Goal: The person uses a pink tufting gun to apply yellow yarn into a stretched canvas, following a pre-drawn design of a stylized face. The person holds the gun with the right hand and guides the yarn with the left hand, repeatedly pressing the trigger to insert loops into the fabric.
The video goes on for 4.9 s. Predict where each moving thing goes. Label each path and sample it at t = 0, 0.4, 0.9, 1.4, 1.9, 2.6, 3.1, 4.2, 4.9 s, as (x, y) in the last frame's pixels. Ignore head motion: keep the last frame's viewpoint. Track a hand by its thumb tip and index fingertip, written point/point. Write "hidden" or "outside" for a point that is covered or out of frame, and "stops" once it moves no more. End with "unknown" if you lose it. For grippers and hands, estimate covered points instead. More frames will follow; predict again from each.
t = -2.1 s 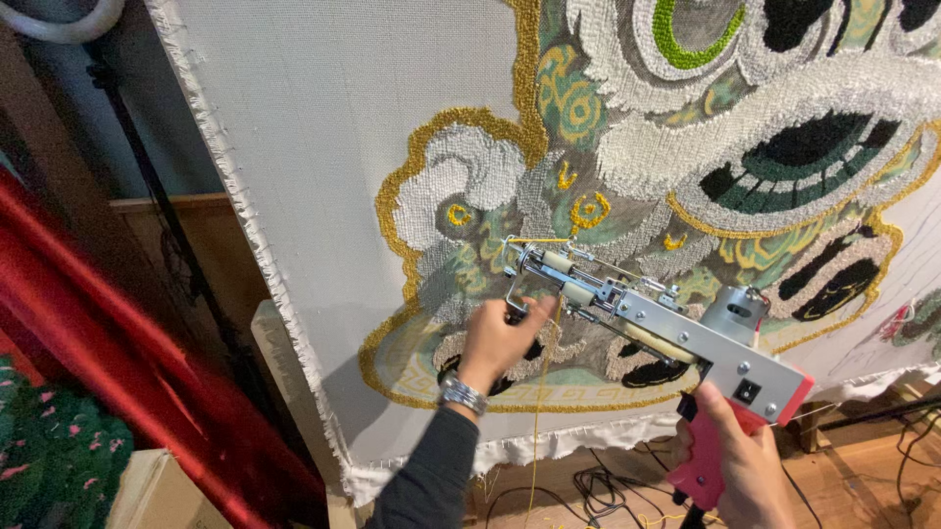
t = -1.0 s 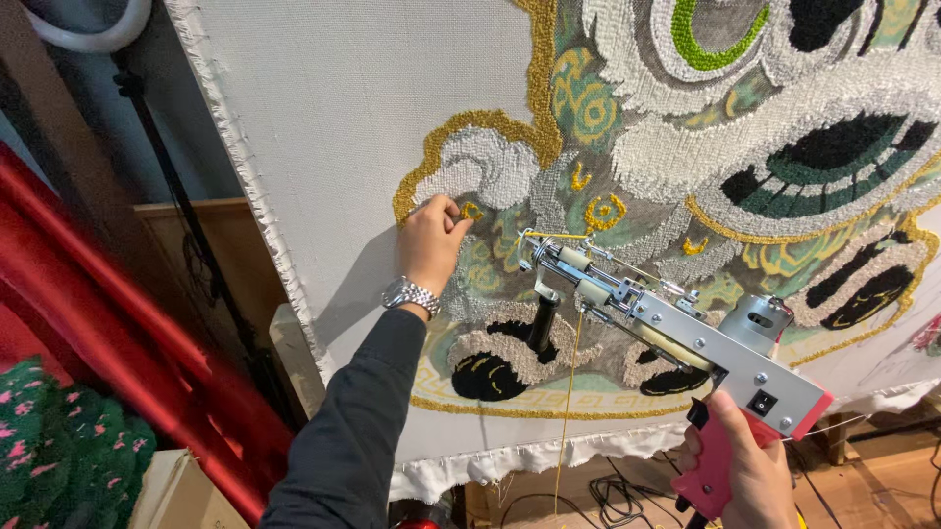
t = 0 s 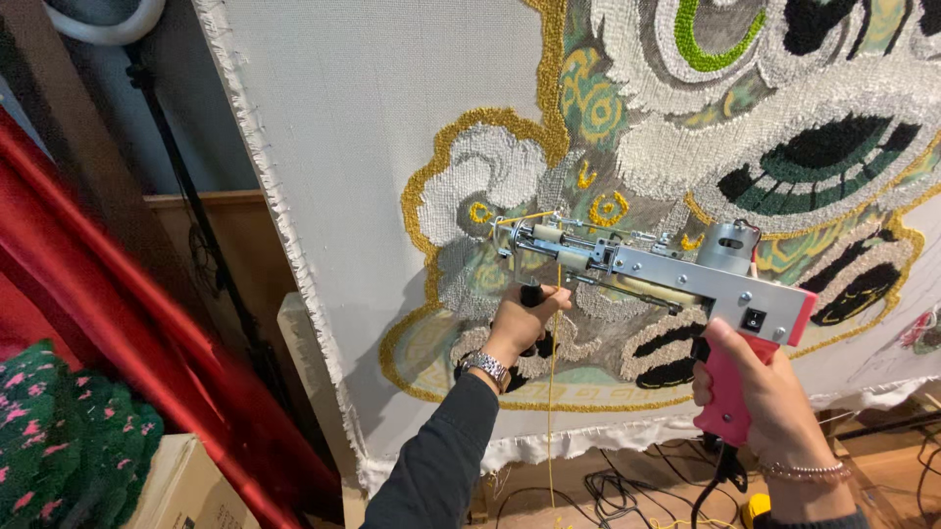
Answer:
pink and silver tufting gun: (676, 276) (676, 272) (666, 263) (651, 253) (618, 257) (619, 246) (627, 249) (714, 267) (731, 282)
left hand: (565, 295)/(566, 301) (570, 298)/(560, 299) (567, 286)/(557, 285) (558, 277)/(552, 279) (544, 259)/(537, 273) (538, 252)/(537, 243) (538, 257)/(534, 256) (583, 276)/(575, 303) (472, 224)/(456, 204)
right hand: (717, 326)/(713, 339) (716, 323)/(714, 334) (702, 311)/(703, 321) (671, 300)/(678, 316) (662, 308)/(666, 256) (678, 279)/(681, 246) (662, 299)/(682, 258) (764, 320)/(736, 309) (765, 347)/(722, 332)

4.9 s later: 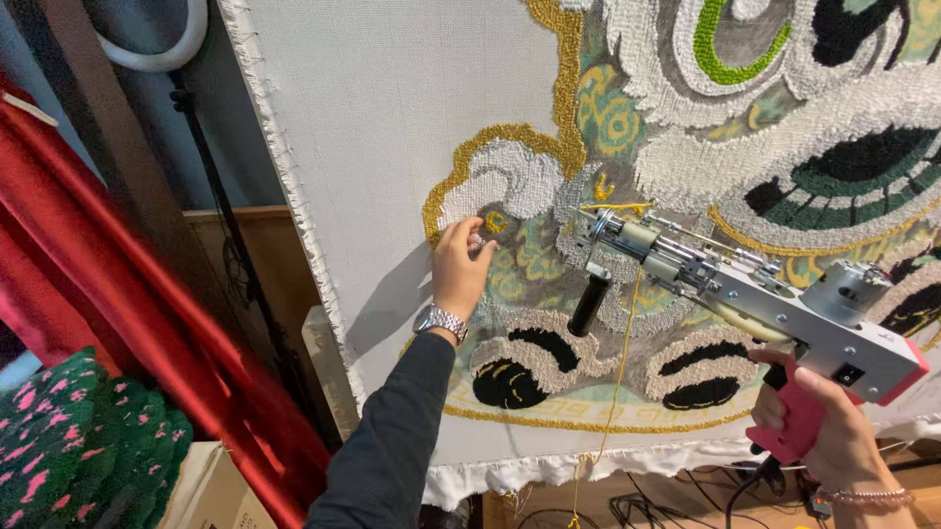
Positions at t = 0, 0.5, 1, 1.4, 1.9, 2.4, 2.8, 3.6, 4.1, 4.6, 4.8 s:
pink and silver tufting gun: (765, 306) (766, 310) (759, 311) (762, 313) (759, 313) (759, 313) (757, 317) (749, 323) (730, 327) (693, 307) (693, 308)
left hand: (495, 241)/(480, 221) (493, 238)/(488, 237) (494, 237)/(489, 238) (497, 248)/(488, 251) (494, 239)/(487, 242) (502, 260)/(495, 263) (500, 240)/(488, 229) (490, 232)/(476, 226) (502, 232)/(477, 220) (585, 323)/(586, 314) (577, 342)/(585, 346)
right hand: (803, 376)/(755, 358) (802, 378)/(755, 364) (795, 380)/(751, 366) (795, 380)/(749, 366) (795, 382)/(748, 368) (797, 384)/(746, 369) (794, 388)/(743, 373) (791, 392)/(740, 379) (772, 396)/(723, 384) (755, 355)/(706, 365) (759, 350)/(710, 367)

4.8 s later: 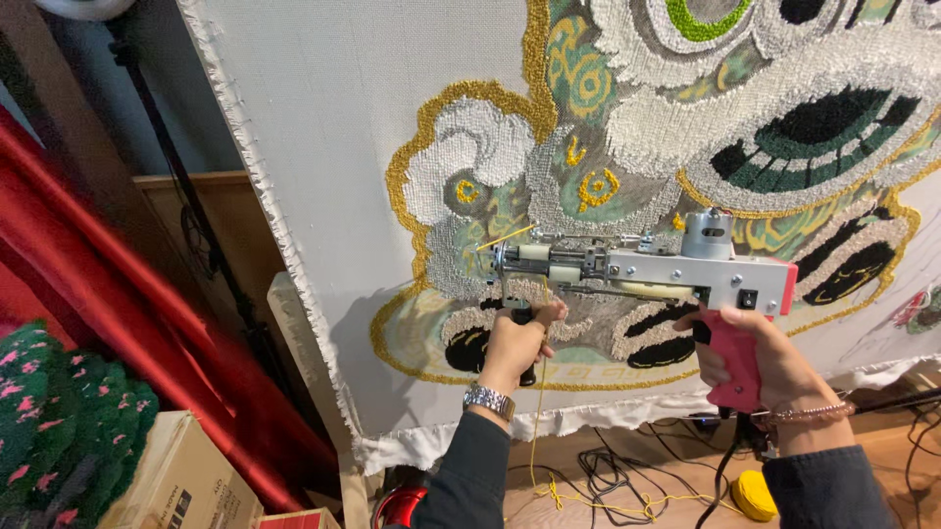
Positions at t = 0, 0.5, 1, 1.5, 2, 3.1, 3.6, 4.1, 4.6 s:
pink and silver tufting gun: (665, 272) (665, 281) (651, 287) (605, 306) (595, 310) (632, 290) (694, 309) (692, 315) (648, 319)
left hand: (553, 309)/(560, 313) (550, 311)/(554, 319) (538, 327)/(546, 326) (519, 346)/(524, 341) (503, 358)/(509, 350) (536, 328)/(540, 319) (392, 323)/(457, 280) (560, 329)/(537, 290) (553, 333)/(552, 329)
right hand: (726, 311)/(680, 328) (728, 321)/(693, 329) (704, 314)/(696, 333) outside/(832, 270) outside (686, 316)/(680, 335) (749, 350)/(733, 360) (750, 360)/(718, 364) (721, 356)/(696, 372)

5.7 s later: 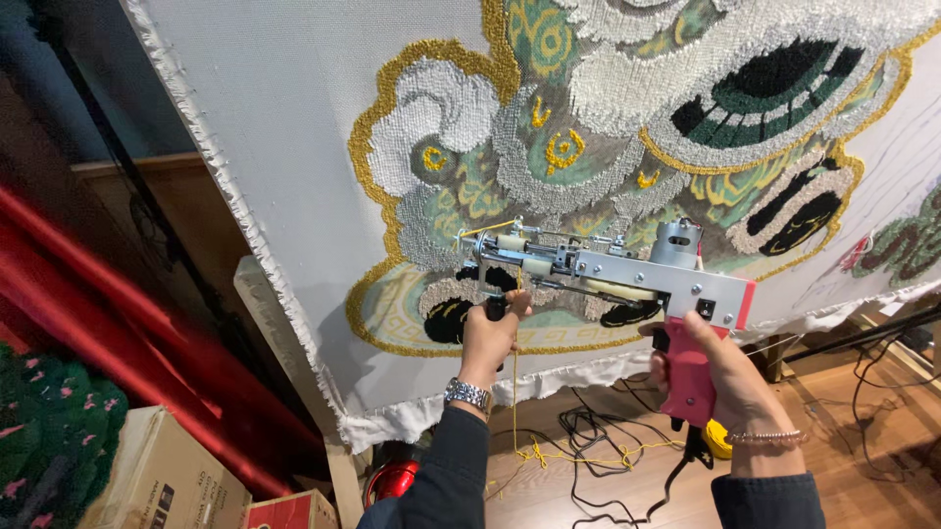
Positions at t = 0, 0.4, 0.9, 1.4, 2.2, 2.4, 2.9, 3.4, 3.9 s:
pink and silver tufting gun: (629, 275) (645, 260) (661, 240) (663, 234) (657, 228) (653, 225) (630, 208) (620, 209) (619, 210)
left hand: (526, 297)/(525, 305) (538, 277)/(532, 281) (548, 257)/(543, 255) (547, 248)/(544, 249) (543, 240)/(540, 243) (541, 237)/(539, 240) (533, 227)/(530, 229) (528, 221)/(525, 226) (520, 213)/(525, 209)
right hand: (688, 318)/(668, 330) (670, 314)/(663, 323) (688, 296)/(680, 306) (689, 291)/(685, 302) (679, 284)/(674, 294) (674, 281)/(672, 290) (636, 265)/(636, 273) (622, 268)/(623, 277) (619, 265)/(616, 273)

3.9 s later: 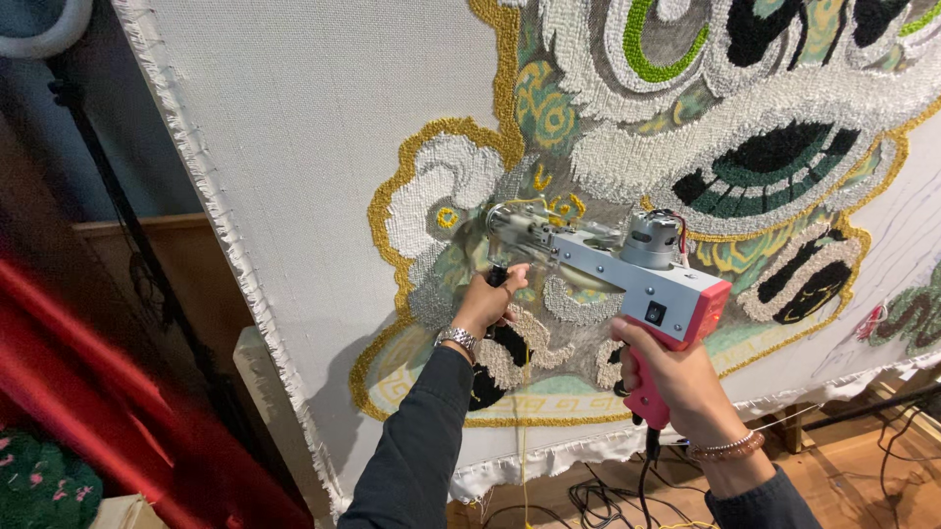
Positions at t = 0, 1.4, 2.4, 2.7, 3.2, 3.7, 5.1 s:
pink and silver tufting gun: (617, 272) (675, 285) (648, 277) (622, 270) (618, 268) (621, 272) (653, 296)
left hand: (521, 271)/(525, 266) (565, 299)/(566, 302) (542, 303)/(545, 310) (538, 284)/(534, 286) (530, 273)/(529, 275) (532, 271)/(531, 272) (552, 308)/(553, 313)
right hand: (620, 329)/(618, 336) (714, 351)/(691, 358) (674, 337)/(650, 343) (634, 327)/(619, 336) (626, 324)/(617, 340) (631, 323)/(620, 339) (684, 356)/(656, 366)

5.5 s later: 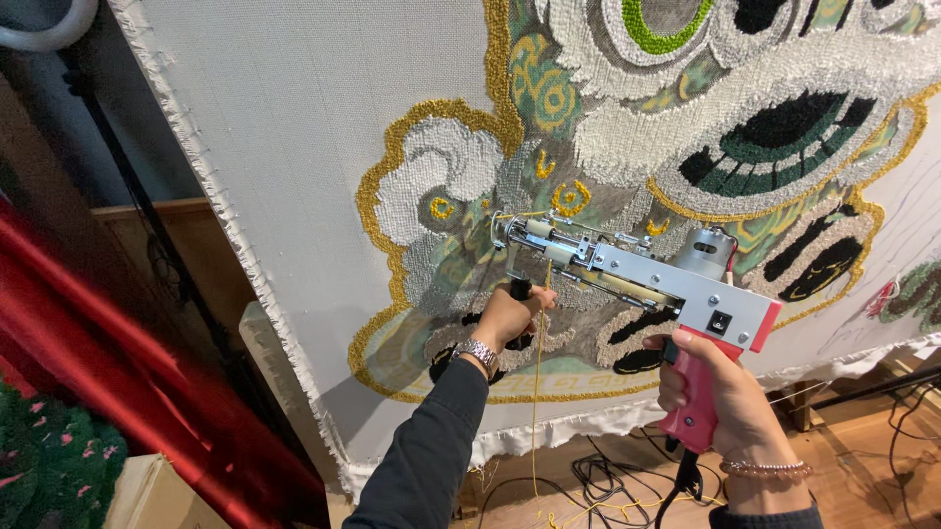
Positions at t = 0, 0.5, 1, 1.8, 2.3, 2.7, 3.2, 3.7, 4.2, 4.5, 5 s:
pink and silver tufting gun: (653, 276) (640, 269) (610, 265) (640, 270) (678, 284) (664, 283) (663, 282) (629, 267) (618, 262) (621, 262) (628, 267)
left hand: (551, 293)/(552, 300) (546, 287)/(543, 288) (530, 268)/(528, 261) (554, 274)/(547, 265) (567, 287)/(563, 293) (558, 291)/(560, 294) (556, 294)/(558, 293) (545, 274)/(544, 273) (533, 261)/(529, 266) (534, 259)/(531, 265) (539, 263)/(536, 261)
right hand: (679, 337)/(651, 347) (656, 327)/(637, 336) (609, 321)/(608, 332) (652, 329)/(635, 333) (710, 346)/(673, 348) (690, 343)/(660, 351) (686, 338)/(663, 350) (637, 322)/(624, 331) (618, 318)/(614, 333) (624, 317)/(618, 334) (631, 323)/(617, 334)

